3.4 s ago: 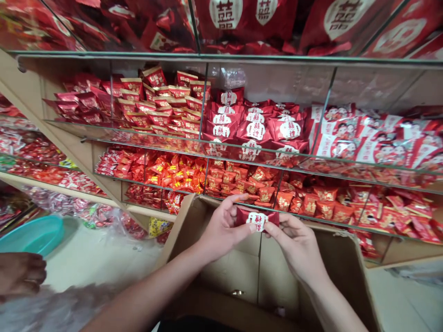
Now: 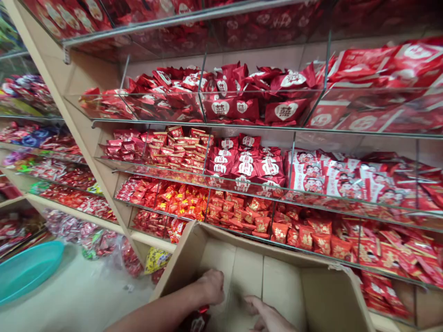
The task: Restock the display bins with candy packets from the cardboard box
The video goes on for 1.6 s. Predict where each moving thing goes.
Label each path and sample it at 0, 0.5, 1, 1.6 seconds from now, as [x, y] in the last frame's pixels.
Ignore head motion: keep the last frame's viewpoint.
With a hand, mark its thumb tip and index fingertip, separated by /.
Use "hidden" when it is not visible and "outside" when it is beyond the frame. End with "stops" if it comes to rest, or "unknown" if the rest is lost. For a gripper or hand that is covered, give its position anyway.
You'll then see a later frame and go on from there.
dark red candy packet with white label: hidden [251, 246] [252, 241] [245, 265]
left hand: [221, 300]/[225, 292] [244, 240]/[246, 234] [245, 235]/[244, 221] [248, 266]/[249, 229]
right hand: outside/[243, 303] [261, 245]/[263, 253] [269, 258]/[261, 244] [249, 261]/[246, 241]

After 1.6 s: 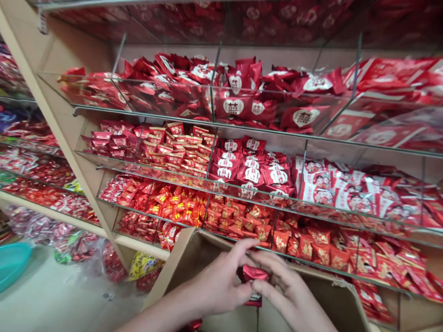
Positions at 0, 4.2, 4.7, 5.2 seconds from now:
dark red candy packet with white label: [253, 284] [252, 151] stops

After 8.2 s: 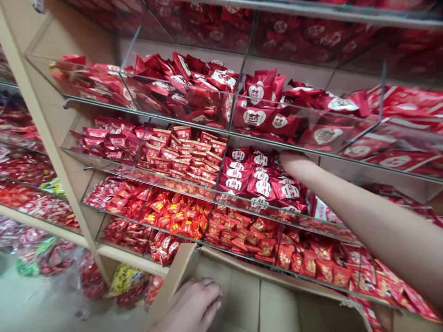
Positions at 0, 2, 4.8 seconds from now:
dark red candy packet with white label: hidden [219, 329] [292, 159]
open cardboard box: [260, 300] [260, 300] outside
left hand: [214, 304]/[222, 305] [219, 282]/[224, 264] [190, 297]/[186, 256]

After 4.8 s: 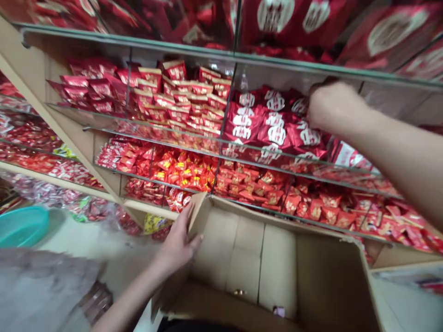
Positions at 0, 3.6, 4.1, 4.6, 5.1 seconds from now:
open cardboard box: [267, 267] outside stops
left hand: [201, 233]/[194, 204] [187, 279]/[185, 283] [201, 319]/[199, 322] [212, 309]/[218, 302] [225, 296]/[227, 298]
right hand: [309, 108]/[303, 108] outside outside outside outside

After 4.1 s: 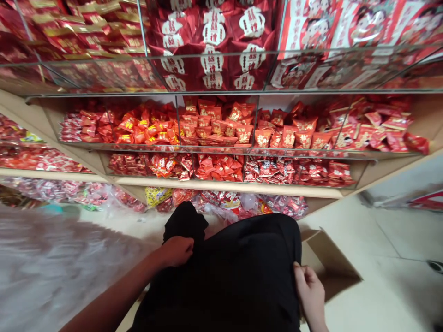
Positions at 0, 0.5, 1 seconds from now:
left hand: [190, 251]/[190, 254] [200, 243]/[207, 239] [213, 234]/[217, 236]
right hand: [294, 263]/[301, 281] [305, 277]/[306, 293] [333, 313]/[327, 325]

